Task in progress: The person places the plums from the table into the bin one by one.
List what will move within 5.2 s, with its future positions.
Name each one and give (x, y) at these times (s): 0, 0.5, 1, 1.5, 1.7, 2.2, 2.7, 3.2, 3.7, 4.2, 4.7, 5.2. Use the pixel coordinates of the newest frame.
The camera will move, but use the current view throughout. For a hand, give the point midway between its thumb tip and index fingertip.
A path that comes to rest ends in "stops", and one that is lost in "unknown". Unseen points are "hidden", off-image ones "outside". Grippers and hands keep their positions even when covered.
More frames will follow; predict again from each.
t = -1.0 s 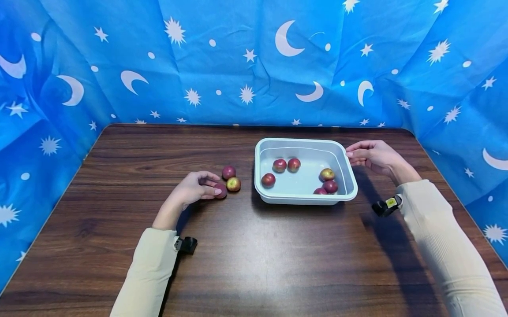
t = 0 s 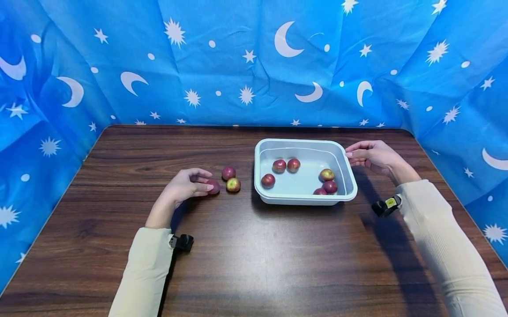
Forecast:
dark red plum: (213, 188) (211, 181) (209, 175) (211, 167) (213, 164) (218, 158) (224, 153) (231, 146) (238, 142) (244, 139) (252, 139) (261, 139)
left hand: (208, 181) (205, 175) (203, 168) (205, 162) (208, 158) (213, 153) (218, 145) (227, 140) (234, 136) (239, 131) (248, 131) (257, 133)

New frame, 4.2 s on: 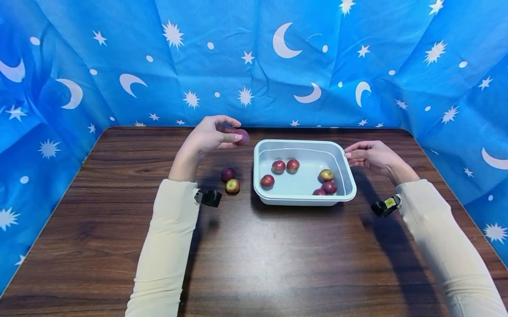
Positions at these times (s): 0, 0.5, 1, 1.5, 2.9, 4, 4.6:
dark red plum: (242, 138) (250, 138) (259, 139) (268, 148) (306, 194) stops
left hand: (237, 130) (246, 130) (255, 132) (265, 141) (246, 142) (223, 155) (218, 164)

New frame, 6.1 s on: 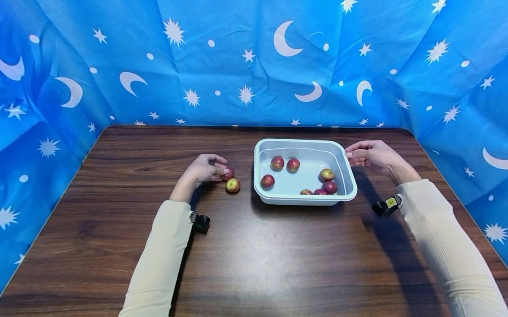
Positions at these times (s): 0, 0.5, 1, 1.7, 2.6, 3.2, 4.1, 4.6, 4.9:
dark red plum: (228, 173) (224, 172) (220, 168) (220, 158) (225, 143) (235, 135) (252, 136) (263, 141) (313, 184)
left hand: (223, 167) (220, 165) (214, 160) (213, 149) (219, 135) (228, 128) (247, 128) (259, 134) (263, 138)

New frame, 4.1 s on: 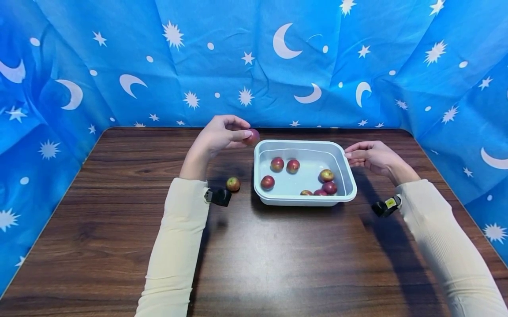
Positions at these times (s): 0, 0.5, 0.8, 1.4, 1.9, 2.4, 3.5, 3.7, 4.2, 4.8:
dark red plum: (252, 137) (263, 142) (312, 185) stops
left hand: (246, 130) (258, 135) (263, 139) (258, 139) (248, 139) (238, 143) (221, 160) (221, 165) (225, 173) (228, 176)

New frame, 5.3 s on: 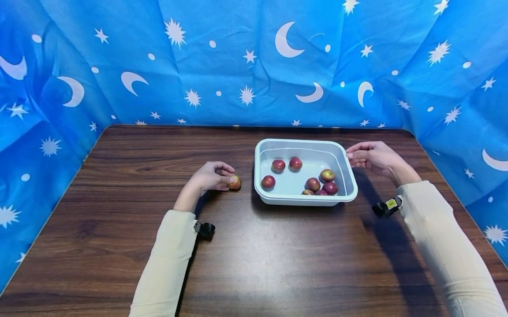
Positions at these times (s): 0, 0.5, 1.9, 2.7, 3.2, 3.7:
yellow-red plum: (234, 182) (234, 182) (227, 170) (230, 151) (234, 143) (243, 138)
left hand: (230, 176) (230, 176) (221, 163) (224, 143) (229, 136) (238, 130)

